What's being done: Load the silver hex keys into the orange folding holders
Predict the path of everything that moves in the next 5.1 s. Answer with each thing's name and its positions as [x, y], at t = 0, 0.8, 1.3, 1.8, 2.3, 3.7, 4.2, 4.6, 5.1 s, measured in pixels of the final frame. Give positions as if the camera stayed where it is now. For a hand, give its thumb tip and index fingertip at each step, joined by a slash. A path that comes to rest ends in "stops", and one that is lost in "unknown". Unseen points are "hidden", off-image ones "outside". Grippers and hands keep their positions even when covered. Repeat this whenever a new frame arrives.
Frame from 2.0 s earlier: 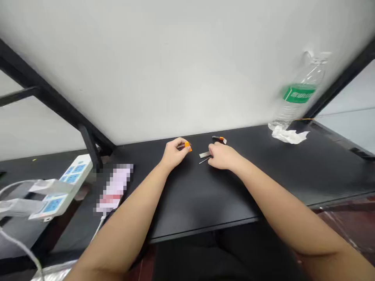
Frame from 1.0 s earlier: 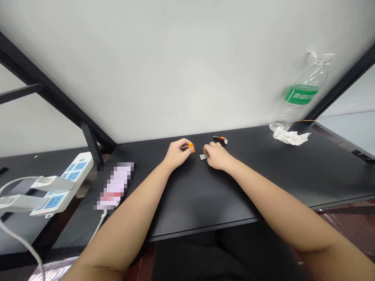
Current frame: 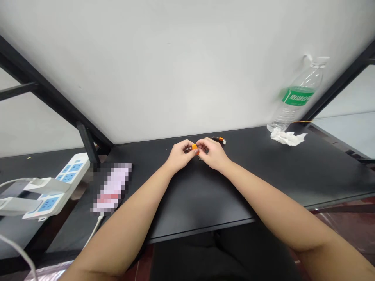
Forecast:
silver hex key: hidden hidden hidden hidden hidden [209, 155] [211, 152] [204, 140] [202, 143]
silver hex key: hidden [201, 147] [205, 160] [205, 160] hidden hidden hidden hidden hidden
left hand: [200, 150]/[196, 150] [196, 152]/[196, 153] [191, 149]/[188, 149] [193, 150]/[190, 150] [200, 154]/[198, 154] [193, 146]/[193, 139] [193, 153]/[194, 139] [199, 152]/[196, 139] [197, 150]/[194, 137]
right hand: [200, 150]/[197, 148] [207, 149]/[204, 151] [212, 162]/[213, 163] [213, 159]/[209, 159] [200, 153]/[198, 151] [214, 152]/[210, 152] [218, 153]/[217, 152] [212, 141]/[207, 142] [212, 142]/[206, 145]

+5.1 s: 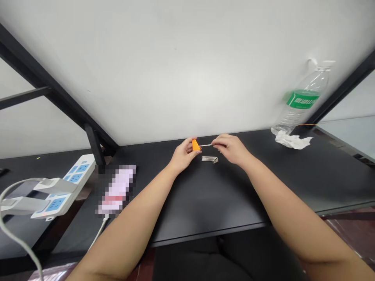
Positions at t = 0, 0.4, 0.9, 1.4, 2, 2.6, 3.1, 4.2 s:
orange hex key holder: [196, 145] [196, 147] [196, 146] [200, 151] stops
silver hex key: [206, 145] [207, 146] [207, 146] [204, 154] [199, 156] stops
silver hex key: hidden hidden hidden hidden [210, 158] [208, 144] stops
right hand: [216, 144]/[211, 147] [218, 145]/[212, 147] [217, 145]/[212, 147] [211, 152]/[205, 155] [219, 156]/[217, 159] [217, 145]/[213, 145] stops

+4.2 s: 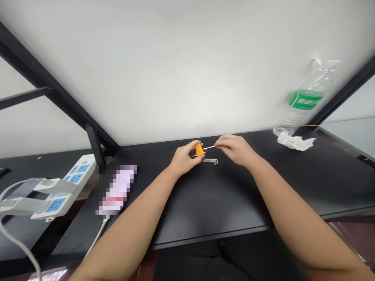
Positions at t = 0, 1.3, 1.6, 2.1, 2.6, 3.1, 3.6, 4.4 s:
orange hex key holder: [200, 150] [200, 152] [200, 150] [199, 150] [199, 150] [205, 157] [206, 153] [203, 152]
silver hex key: hidden [211, 160] [212, 159] [215, 145] [208, 149] [201, 157] [200, 154] hidden
left hand: [203, 157]/[202, 143] [204, 158]/[203, 142] [200, 156]/[202, 139] [201, 155]/[201, 141] [203, 156]/[202, 142] [208, 162]/[209, 152] [205, 159]/[207, 145] [203, 158]/[203, 146]
right hand: [219, 145]/[213, 149] [221, 159]/[221, 162] [221, 160]/[220, 161] [222, 147]/[218, 148] [218, 147]/[212, 150] [210, 156]/[208, 155] [206, 155]/[208, 159] [219, 159]/[218, 161]

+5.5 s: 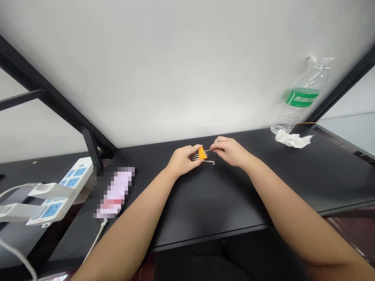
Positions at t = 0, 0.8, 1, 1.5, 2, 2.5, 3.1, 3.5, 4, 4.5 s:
silver hex key: [208, 151] [200, 156] hidden hidden hidden hidden hidden hidden hidden hidden
silver hex key: hidden hidden [208, 161] [215, 153] [209, 150] [209, 148] [206, 152] [205, 156] [205, 153] hidden
left hand: [203, 161]/[203, 147] [204, 162]/[205, 149] [202, 159]/[203, 146] [202, 161]/[203, 147] [202, 161]/[203, 147] [203, 161]/[203, 146] [206, 162]/[208, 152] [207, 165]/[209, 156] stops
right hand: [216, 149]/[210, 153] [216, 154]/[212, 156] [216, 160]/[216, 163] [223, 160]/[222, 160] [217, 149]/[214, 153] [217, 148]/[213, 151] [214, 157]/[207, 155] [214, 161]/[210, 154] [218, 157]/[212, 152] [219, 155]/[213, 153]

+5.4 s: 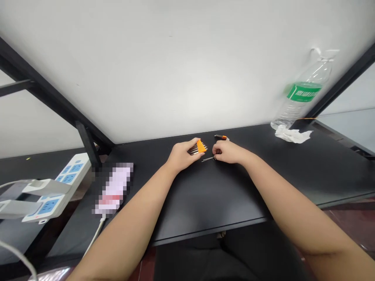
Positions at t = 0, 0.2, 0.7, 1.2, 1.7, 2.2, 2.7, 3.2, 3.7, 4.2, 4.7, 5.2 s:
orange hex key holder: [201, 146] [201, 147] [202, 147] [202, 148] [202, 147] [203, 150] [206, 152] [206, 151] [207, 152] [201, 147] stops
silver hex key: [208, 159] [208, 159] [210, 159] [212, 154] [208, 141] [208, 143] [206, 147] [207, 145] [207, 146] hidden hidden hidden
thin silver hex key: hidden hidden hidden [212, 157] [212, 157] [212, 157] [212, 157] [212, 157] [212, 157] [212, 157] [215, 147] [208, 143]
left hand: [202, 154]/[201, 140] [203, 154]/[201, 140] [203, 155]/[202, 142] [202, 155]/[202, 141] [204, 155]/[203, 140] [205, 158]/[204, 142] [208, 159]/[209, 148] [207, 159]/[208, 145] [208, 161]/[210, 146] [202, 154]/[202, 141] stops
right hand: [218, 157]/[216, 156] [216, 157]/[215, 157] [218, 161]/[217, 159] [220, 153]/[215, 151] [216, 139]/[214, 143] [216, 140]/[212, 145] [210, 146]/[206, 149] [211, 146]/[207, 147] [209, 147]/[209, 148] [211, 152]/[212, 153] [218, 152]/[218, 152] [216, 142]/[212, 147]

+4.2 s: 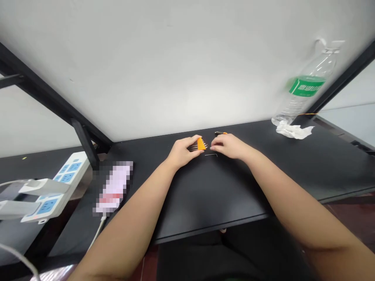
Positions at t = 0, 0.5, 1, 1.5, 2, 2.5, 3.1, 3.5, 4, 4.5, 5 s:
orange hex key holder: [201, 144] [202, 147] [202, 147] [204, 149] [203, 148] [203, 148] [203, 149] [204, 149] [204, 150] stops
thin silver hex key: [212, 155] [215, 144] [208, 141] [208, 142] [209, 142] [209, 142] [210, 142] [210, 142] [209, 143] stops
left hand: [202, 152]/[202, 139] [203, 153]/[204, 140] [204, 154]/[204, 139] [205, 156]/[206, 142] [204, 155]/[205, 141] [205, 155]/[205, 141] [205, 156]/[206, 141] [206, 156]/[207, 142] [205, 157]/[207, 144] [208, 159]/[210, 145] [205, 157]/[210, 145]
right hand: [211, 149]/[213, 151] [219, 149]/[218, 149] [217, 140]/[212, 144] [216, 141]/[212, 146] [217, 139]/[214, 144] [218, 140]/[214, 144] [217, 139]/[214, 144] [216, 140]/[212, 144] [214, 143]/[212, 149] stops

